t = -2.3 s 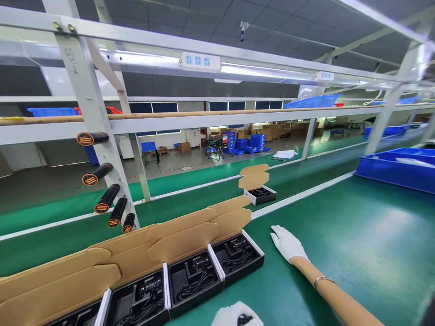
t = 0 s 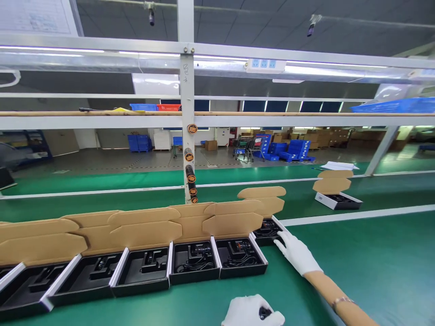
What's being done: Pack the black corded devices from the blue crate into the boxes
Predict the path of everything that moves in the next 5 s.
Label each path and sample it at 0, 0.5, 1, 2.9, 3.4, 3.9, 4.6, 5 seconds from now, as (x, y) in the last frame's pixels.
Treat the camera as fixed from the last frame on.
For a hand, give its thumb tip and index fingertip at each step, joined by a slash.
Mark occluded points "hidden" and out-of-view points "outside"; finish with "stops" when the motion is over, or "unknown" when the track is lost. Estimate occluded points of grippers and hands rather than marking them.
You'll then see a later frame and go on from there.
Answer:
black corded device: (265, 313) (250, 304) (234, 293) (177, 298) (171, 247) (147, 261) (143, 268) (153, 262)
open black box with cardboard lid: (265, 220) (234, 191) (264, 201) stops
right hand: (277, 236)/(274, 233) (258, 213)/(257, 206) (196, 199)/(203, 195) (167, 308)/(154, 284) (168, 249)/(167, 238) (144, 282)/(142, 260) (147, 264)/(139, 249) (155, 269)/(161, 266)

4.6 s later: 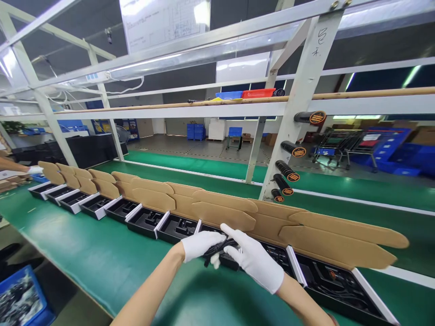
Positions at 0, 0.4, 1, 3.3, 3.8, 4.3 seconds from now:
black corded device: (223, 244) (223, 242) (352, 287) stops
open black box with cardboard lid: (340, 272) (340, 272) (335, 266) (428, 221) stops
left hand: (224, 232)/(225, 252) (222, 244)/(219, 242) (216, 257)/(215, 253) unknown
right hand: (229, 244)/(220, 227) (225, 249)/(230, 249) (310, 287)/(305, 275) unknown

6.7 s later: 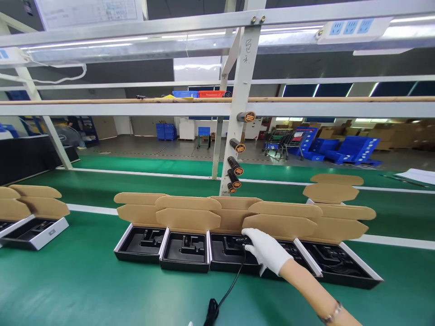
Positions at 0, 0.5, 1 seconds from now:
black corded device: (238, 242) (226, 254) (238, 248)
right hand: (250, 242)/(243, 234) (226, 290)/(214, 253) (246, 242)/(239, 240)

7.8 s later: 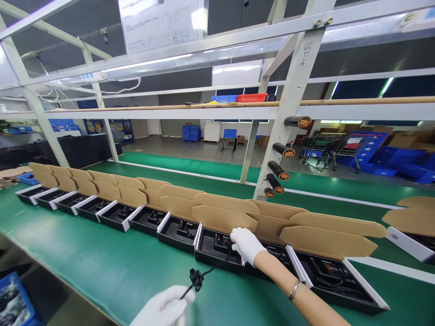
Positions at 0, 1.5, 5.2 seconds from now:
left hand: (184, 296)/(190, 298) (222, 246)/(216, 246) (287, 293)/(288, 304)
right hand: (236, 244)/(233, 241) (231, 257)/(231, 254) (304, 273)/(301, 280)

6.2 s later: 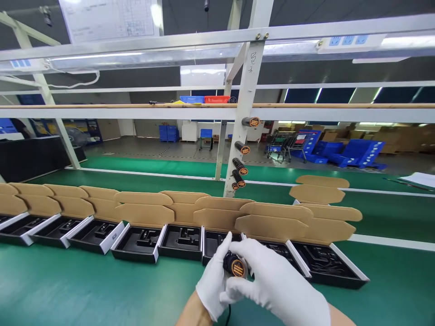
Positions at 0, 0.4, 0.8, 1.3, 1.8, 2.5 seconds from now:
black corded device: (235, 266) (247, 276) (254, 274) (248, 232) (224, 246) (234, 246)
right hand: (238, 272)/(230, 260) (243, 276)/(233, 261) (253, 275)/(241, 253) (248, 236)/(244, 226) (225, 265)/(218, 242) (241, 239)/(233, 231)

